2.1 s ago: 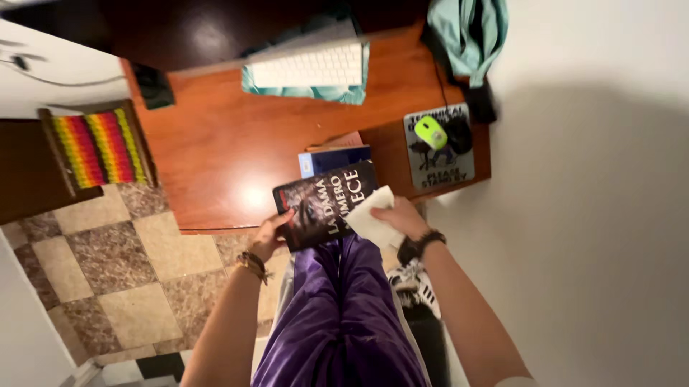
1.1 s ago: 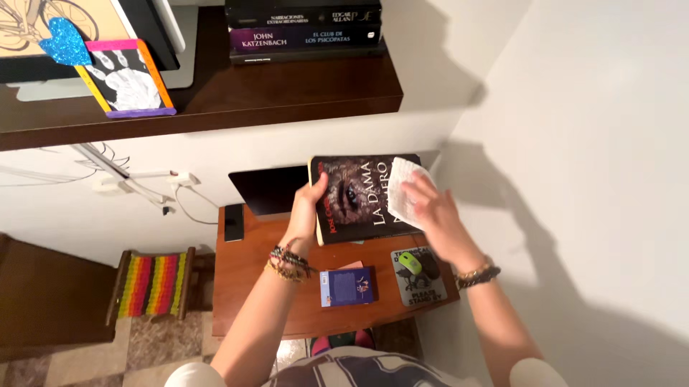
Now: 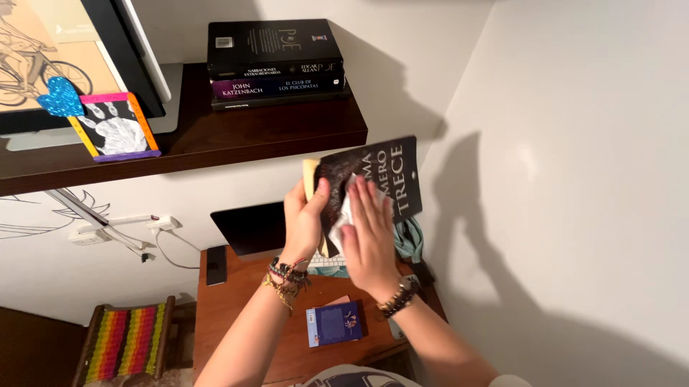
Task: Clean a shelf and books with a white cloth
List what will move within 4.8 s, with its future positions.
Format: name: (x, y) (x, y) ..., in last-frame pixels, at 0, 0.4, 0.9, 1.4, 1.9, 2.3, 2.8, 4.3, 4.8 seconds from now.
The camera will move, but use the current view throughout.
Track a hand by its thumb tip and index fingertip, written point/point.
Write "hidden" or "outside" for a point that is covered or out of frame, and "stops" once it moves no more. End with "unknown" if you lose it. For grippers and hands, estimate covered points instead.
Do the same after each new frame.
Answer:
black book La Dama Número Trece: (364, 191) (356, 189) (353, 148) (335, 154) (317, 152) (318, 188) (314, 172) (266, 31) (270, 30)
white cloth: (351, 213) (410, 186) (379, 202) (382, 188) (323, 222) (334, 119) (358, 206) (343, 71) (345, 68)
left hand: (335, 177)/(335, 193) (322, 173)/(321, 187) (311, 194)/(304, 174) (330, 168)/(298, 137) (312, 164)/(320, 170) (316, 162)/(327, 134) (297, 140)/(276, 130) (222, 60)/(208, 50) (225, 56)/(210, 47)
right hand: (345, 225)/(352, 187) (420, 161)/(409, 160) (389, 189)/(383, 175) (389, 190)/(399, 158) (338, 227)/(328, 189) (342, 137)/(338, 96) (336, 167)/(315, 173) (329, 56)/(349, 65) (331, 54)/(350, 56)

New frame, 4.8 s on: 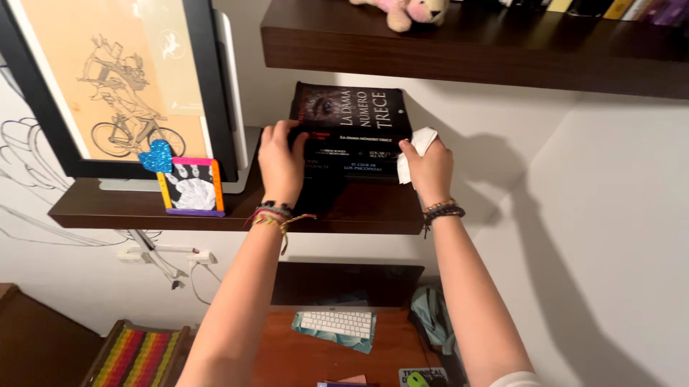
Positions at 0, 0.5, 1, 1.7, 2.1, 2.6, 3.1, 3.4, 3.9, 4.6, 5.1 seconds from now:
black book La Dama Número Trece: (351, 114) (351, 140) stops
white cloth: (415, 154) (390, 278) (424, 316) outside outside outside (389, 364) (399, 328) (443, 308) (397, 285) (422, 296)
blue paperback book: outside outside outside outside outside outside (343, 353) (342, 316) (384, 326) (403, 321) (375, 316)
left hand: (304, 131)/(293, 122) (269, 240)/(321, 221) (379, 286)/(386, 297) outside/(412, 372) outside outside (332, 370)/(329, 371) (323, 331)/(320, 330) (355, 311)/(363, 303) (369, 299)/(373, 281) (336, 290)/(345, 274)
right hand: (404, 140)/(421, 143) (398, 265)/(402, 254) (432, 307)/(431, 307) outside outside outside (379, 364)/(390, 353) (387, 326)/(401, 322) (408, 319)/(420, 291) (357, 332)/(378, 276) (409, 305)/(428, 275)

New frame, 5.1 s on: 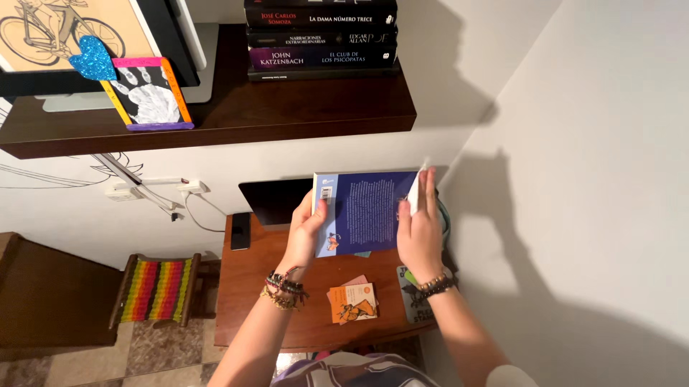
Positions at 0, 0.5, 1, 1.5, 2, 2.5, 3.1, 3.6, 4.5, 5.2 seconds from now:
white cloth: (417, 191) (430, 209) (403, 209) (424, 162) (332, 209) (342, 200) (390, 186) (371, 103) (359, 103) (356, 147)
blue paperback book: (368, 213) (362, 193) (385, 159) (386, 155) (340, 181) (313, 181) (314, 115) outside outside outside
left hand: (326, 193)/(334, 178) (331, 192)/(324, 171) (365, 208)/(335, 180) (388, 185)/(340, 136) (284, 167)/(332, 172) (281, 167)/(335, 159) (319, 112)/(318, 69) (372, 84)/outside outside outside
right hand: (403, 201)/(422, 170) (450, 198)/(426, 185) (416, 201)/(394, 180) (410, 170)/(422, 137) (328, 234)/(323, 175) (355, 225)/(329, 204) (388, 149)/(368, 132) (395, 48)/(391, 57) (371, 67)/(359, 63) (366, 128)/(363, 129)

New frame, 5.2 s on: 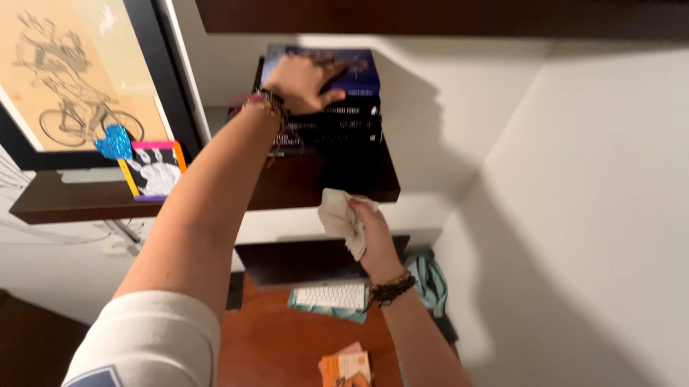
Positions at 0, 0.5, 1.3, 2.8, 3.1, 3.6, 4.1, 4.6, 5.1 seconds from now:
white cloth: (343, 219) (407, 300) outside (399, 289) (391, 287) (438, 286) (439, 253) (419, 309) (385, 321)
orange and cream book: (346, 371) (346, 371) (347, 380) (371, 307) (396, 305) (393, 323) (394, 313) (374, 286) (378, 272)
right hand: (353, 202)/(351, 202) (422, 287)/(419, 289) (369, 380)/outside (406, 294)/(396, 290) (365, 312)/(353, 279) (406, 313)/(412, 256) (427, 267)/(442, 236) (433, 268)/(416, 270) (395, 287)/(393, 276)

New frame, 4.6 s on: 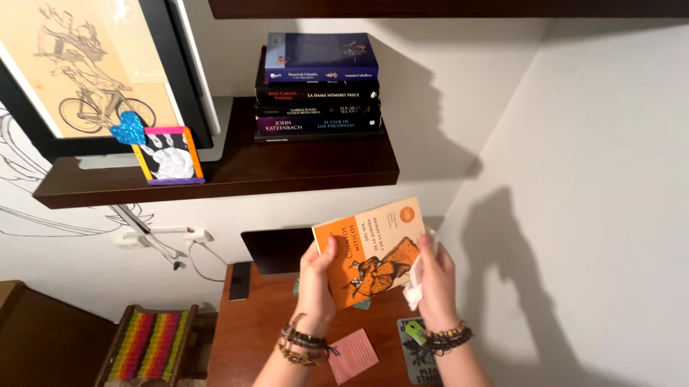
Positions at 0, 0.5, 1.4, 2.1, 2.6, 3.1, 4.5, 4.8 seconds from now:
white cloth: (416, 279) (384, 289) (424, 253) (421, 243) (387, 121) (367, 88) (360, 339) (369, 373)
orange and cream book: (371, 253) (375, 243) (362, 234) (374, 274) (335, 71) (321, 51) hidden hidden
left hand: (334, 239)/(345, 236) (341, 249)/(330, 232) (332, 233)/(355, 245) (362, 262)/(368, 257) (275, 120)/(277, 105) (296, 86)/(289, 68) (358, 334)/(355, 335) (353, 361)/(351, 362)
right hand: (429, 240)/(413, 244) (392, 257)/(391, 249) (451, 252)/(425, 245) (408, 221)/(389, 220) (384, 66)/(385, 63) (365, 59)/(375, 52) (357, 338)/(363, 334) (373, 371)/(378, 371)

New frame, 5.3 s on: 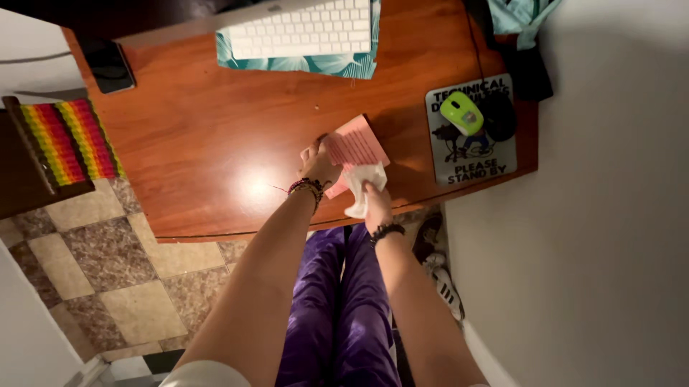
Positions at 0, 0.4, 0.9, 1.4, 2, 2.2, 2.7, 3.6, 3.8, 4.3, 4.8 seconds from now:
white cloth: (364, 187) (351, 182) (326, 282) outside hidden hidden hidden hidden hidden hidden hidden
thin pink book: (351, 153) (348, 157) (307, 184) outside hidden hidden hidden hidden hidden hidden hidden
left hand: (344, 163)/(327, 138) (342, 173)/(332, 147) (340, 232)/(261, 134) outside/(92, 355) unknown
right hand: (361, 180)/(367, 183) (348, 174)/(361, 170) (336, 267)/(348, 231) unknown

